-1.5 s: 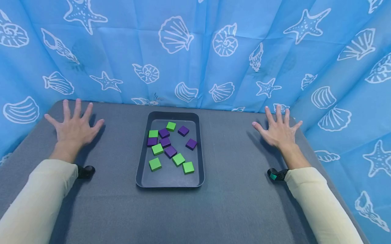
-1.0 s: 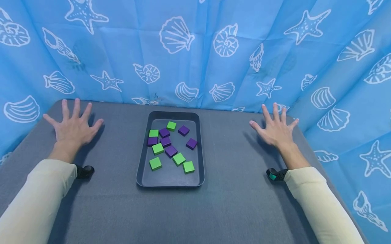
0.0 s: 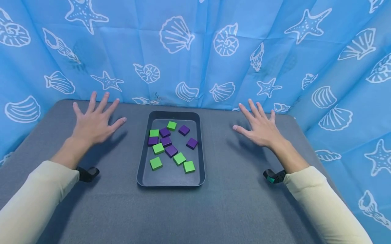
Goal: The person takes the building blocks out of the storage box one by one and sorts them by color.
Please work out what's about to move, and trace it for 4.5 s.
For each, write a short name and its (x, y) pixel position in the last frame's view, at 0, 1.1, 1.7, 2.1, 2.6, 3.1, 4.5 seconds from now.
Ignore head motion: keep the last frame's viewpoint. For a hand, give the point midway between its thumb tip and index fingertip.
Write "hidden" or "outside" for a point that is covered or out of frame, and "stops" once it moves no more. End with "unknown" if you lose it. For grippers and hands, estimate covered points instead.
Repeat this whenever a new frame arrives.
green square block: (189, 167) (189, 167) (189, 167) (189, 167) (189, 167) (188, 167) (183, 158)
left hand: (125, 109) (156, 136) stops
right hand: (241, 115) (203, 145) (194, 161) (193, 162) (191, 165) (189, 166) (186, 156)

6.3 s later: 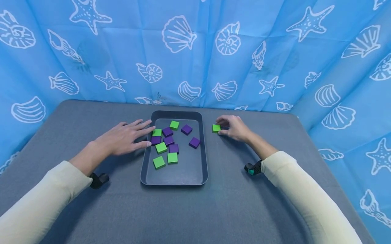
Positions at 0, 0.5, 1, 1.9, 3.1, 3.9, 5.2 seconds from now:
purple square block: (194, 142) (194, 142) (194, 142) (194, 148) (198, 158) (199, 168) (196, 179)
right hand: (221, 127) (210, 125) (196, 135) (190, 141) (189, 151) (194, 162) (198, 174)

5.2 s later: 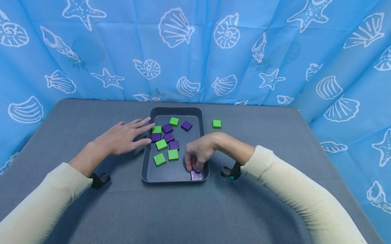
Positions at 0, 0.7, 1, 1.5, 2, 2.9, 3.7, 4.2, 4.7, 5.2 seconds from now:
purple square block: (197, 176) (197, 175) (195, 161) (208, 135) (219, 137) (217, 140) stops
right hand: (199, 171) (198, 172) (197, 159) (211, 132) (224, 134) (223, 142) (225, 137) (204, 117) (190, 120) (189, 122)

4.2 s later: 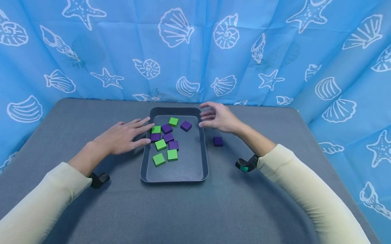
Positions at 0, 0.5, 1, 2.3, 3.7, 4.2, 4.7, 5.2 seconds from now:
purple square block: (186, 126) (186, 126) (184, 126) (180, 126) (225, 137) (232, 142) stops
right hand: (203, 117) (190, 120) (188, 122) (185, 122) (228, 136) (237, 140) (236, 141) (223, 130)

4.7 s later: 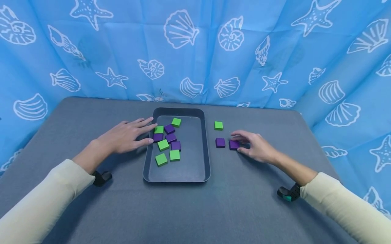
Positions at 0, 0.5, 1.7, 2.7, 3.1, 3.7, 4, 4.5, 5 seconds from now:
purple square block: (175, 146) (175, 146) (175, 146) (175, 145) (175, 145) (185, 136) (204, 135) (236, 141) (248, 144)
right hand: (238, 143) (226, 132) (185, 142) (178, 145) (178, 144) (187, 132) (208, 132) (240, 138) (252, 142)

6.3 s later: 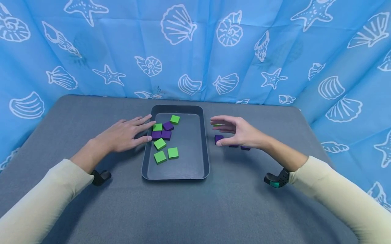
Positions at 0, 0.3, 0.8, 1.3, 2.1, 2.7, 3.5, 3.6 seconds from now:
green square block: (173, 152) (173, 152) (173, 152) (173, 152) (173, 153) (186, 138) (224, 120) (226, 121)
right hand: (218, 131) (202, 134) (183, 145) (177, 148) (175, 150) (190, 135) (228, 117) (231, 118)

